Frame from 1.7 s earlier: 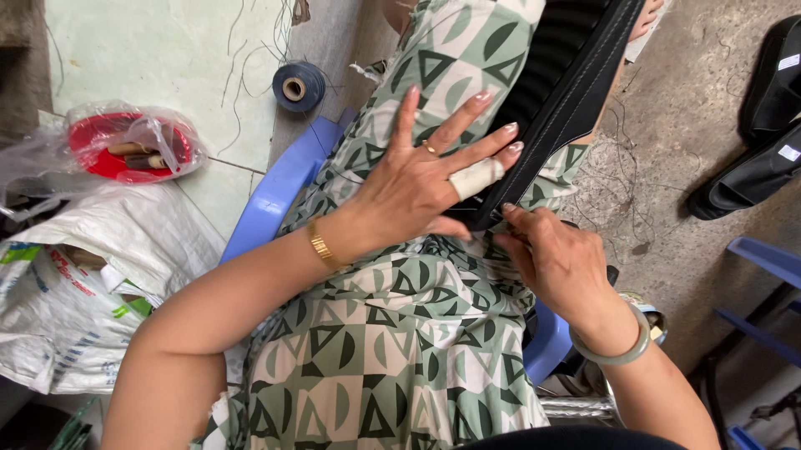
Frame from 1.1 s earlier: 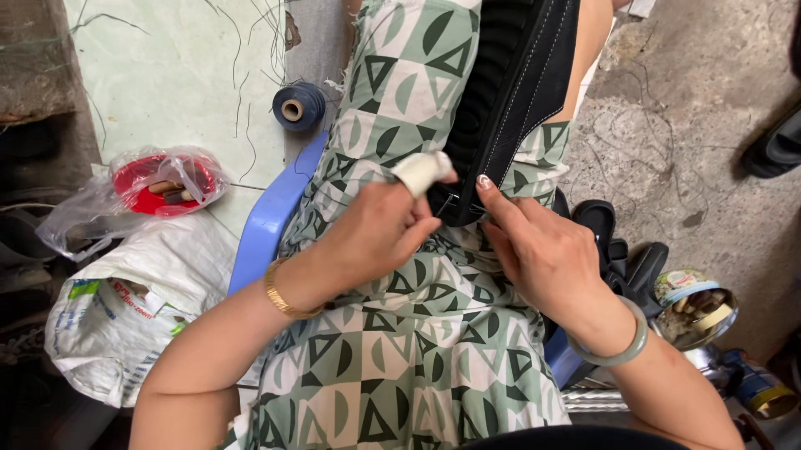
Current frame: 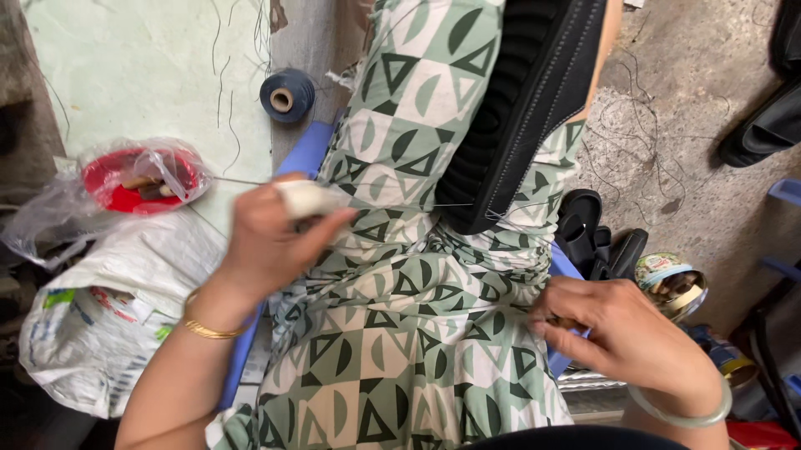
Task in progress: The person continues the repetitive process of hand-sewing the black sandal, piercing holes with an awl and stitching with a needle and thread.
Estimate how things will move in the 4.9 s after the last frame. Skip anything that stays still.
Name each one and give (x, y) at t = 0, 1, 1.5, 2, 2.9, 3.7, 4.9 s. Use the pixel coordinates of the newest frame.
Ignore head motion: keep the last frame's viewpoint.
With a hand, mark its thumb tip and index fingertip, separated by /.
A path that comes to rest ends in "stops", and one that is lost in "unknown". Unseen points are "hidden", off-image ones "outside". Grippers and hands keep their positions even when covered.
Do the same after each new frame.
black sandal with white stitching: (528, 106) (549, 116) (553, 101) (553, 101) (545, 95) (543, 82) (536, 103)
wooden-handled awl: (563, 325) hidden hidden (675, 270) (563, 230) (523, 226) (539, 227)
strand of dark sewing thread: (419, 206) hidden hidden hidden (383, 133) (482, 203) (431, 179)
left hand: (355, 224)/(345, 213) (488, 265)/(471, 190) (524, 98)/(502, 94) outside (497, 220)/(478, 141) (475, 306)/(478, 293) (380, 172)/(357, 170)
right hand: (535, 335)/(540, 337) (629, 347)/(620, 341) (564, 257)/(565, 256) (672, 250)/(696, 247) (562, 248)/(517, 205) (524, 236)/(516, 185) (540, 216)/(533, 220)

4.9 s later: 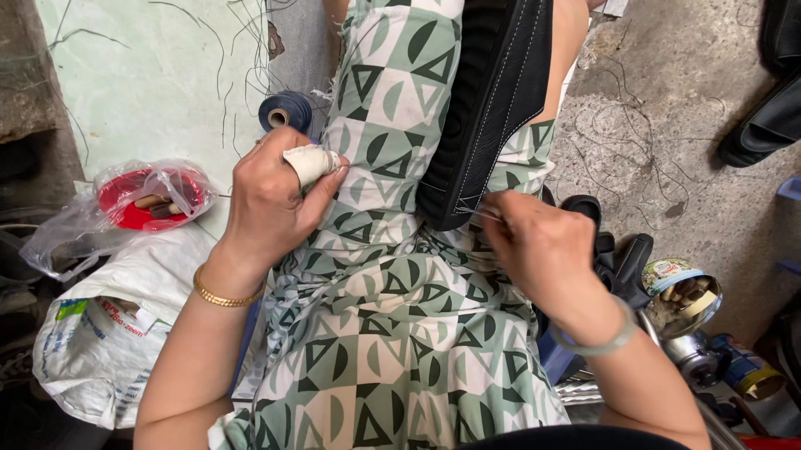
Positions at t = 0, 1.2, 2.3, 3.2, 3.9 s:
black sandal with white stitching: (491, 103) (491, 103) (497, 93) (492, 103) (465, 166)
wooden-handled awl: (501, 220) hidden hidden hidden (545, 210)
strand of dark sewing thread: (398, 179) (370, 163) (343, 149) (437, 187) (413, 191)
left hand: (341, 172)/(320, 171) (281, 131)/(269, 83) (467, 205)/(436, 134) (434, 214)/(420, 156) (368, 202)/(330, 187)
right hand: (502, 209)/(494, 213) (552, 232)/(534, 195) (473, 213)/(480, 188) (507, 214)/(489, 175) (508, 221)/(509, 222)

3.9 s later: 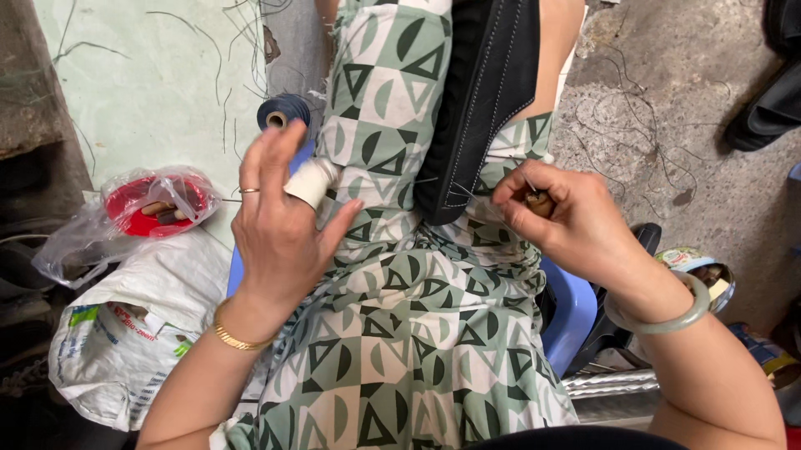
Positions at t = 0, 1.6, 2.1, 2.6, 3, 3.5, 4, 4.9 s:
black sandal with white stitching: (483, 100) (483, 100) (483, 100) (457, 158) (466, 140) (475, 148) (460, 160) (450, 160)
wooden-handled awl: (538, 200) (473, 263) hidden hidden hidden (445, 267) hidden hidden
strand of dark sewing thread: (407, 185) hidden (400, 244) hidden hidden hidden hidden (376, 231)
right hand: (502, 212)/(502, 213) (467, 268)/(492, 288) (486, 295)/(464, 260) (477, 301)/(449, 253) (453, 277)/(455, 253) (460, 278)/(455, 234) (538, 309)/(530, 251) (695, 223)/(694, 204)

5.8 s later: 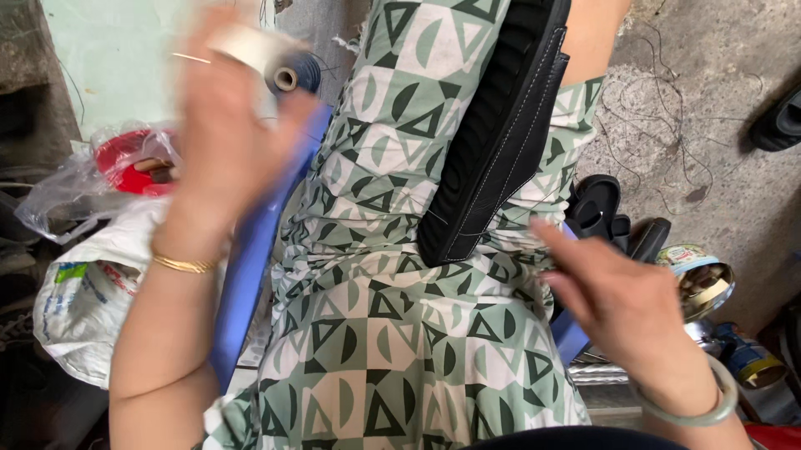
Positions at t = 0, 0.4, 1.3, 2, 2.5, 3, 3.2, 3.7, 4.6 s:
black sandal with white stitching: (501, 131) (503, 134) (510, 137) (509, 127) (500, 129) (500, 129) (500, 129) (500, 129) (515, 122)
wooden-handled awl: hidden hidden (535, 267) (542, 260) (546, 256) (541, 254) (539, 254) (629, 256) (537, 247)
strand of dark sewing thread: (357, 170) (335, 152) hidden (506, 237) (437, 231) (413, 200) (421, 178) (427, 204) (337, 154)
left hand: (313, 116)/(303, 68) (438, 280)/(480, 148) (414, 254)/(399, 258) (466, 273)/(422, 247) (408, 249)/(379, 252) (287, 130)/(307, 120) (313, 61)/(327, 88) (264, 44)/(274, 68) (452, 275)/(498, 142)
right hand: (555, 267)/(550, 229) (515, 274)/(488, 229) (444, 426)/(484, 390) (561, 292)/(548, 218) (519, 257)/(520, 252) (744, 212)/(750, 188) (533, 250)/(537, 235) (647, 243)/(649, 232) (530, 267)/(495, 222)

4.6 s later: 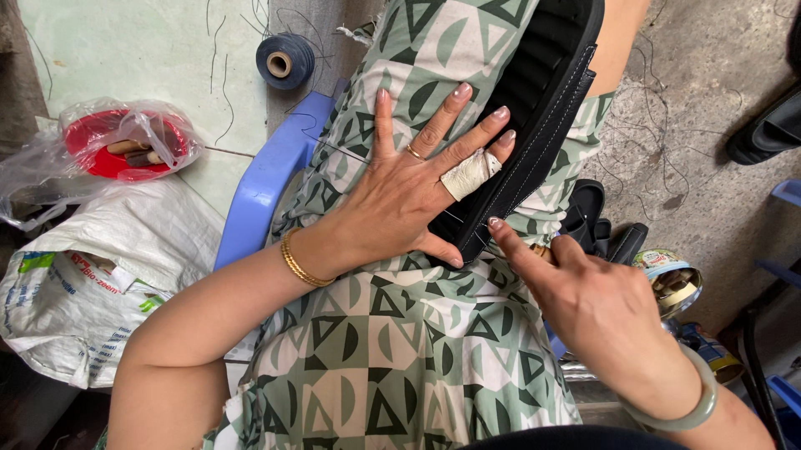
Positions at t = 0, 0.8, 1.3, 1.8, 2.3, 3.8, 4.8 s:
wooden-handled awl: (541, 254) (510, 243) (627, 265) (548, 250) hidden (521, 259) (520, 264)
strand of dark sewing thread: (344, 150) (459, 216) (530, 236) (449, 223) (415, 187) stops
left hand: (454, 279)/(514, 149) (451, 247)/(445, 236) (467, 264)/(427, 247) (437, 232)/(396, 243) (366, 178)/(357, 177) (371, 180)/(362, 182) (376, 182)/(357, 175)
right hand: (533, 274)/(500, 227) (493, 250)/(512, 215) (600, 266)/(598, 233) (511, 256)/(508, 248) (594, 247)/(591, 243) (512, 270)/(508, 254) (513, 280)/(512, 263)

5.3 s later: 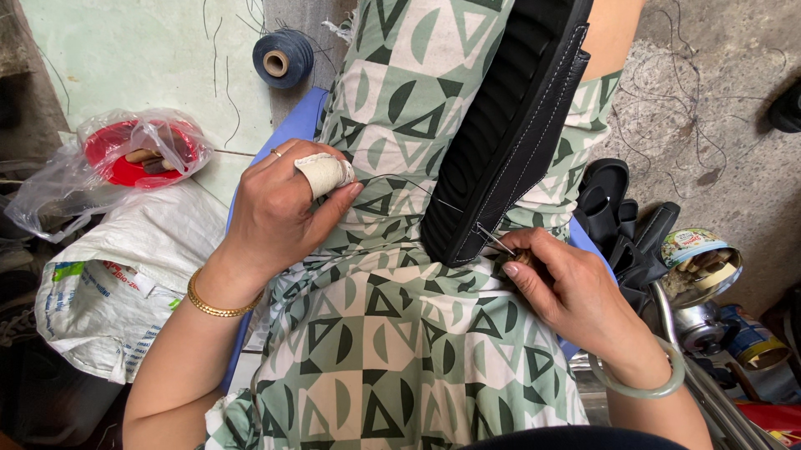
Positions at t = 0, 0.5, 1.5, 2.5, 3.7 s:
strand of dark sewing thread: (403, 179) (406, 183) (404, 182) (457, 208) hidden
left hand: (358, 188)/(341, 185) (359, 188)/(341, 185) (349, 183)/(331, 177) (437, 235)/(416, 168) (452, 290)/(385, 287)
right hand: (510, 275)/(506, 252) (508, 279)/(501, 260) (512, 277)/(513, 259) (508, 278)/(509, 260) (556, 311)/(563, 311)

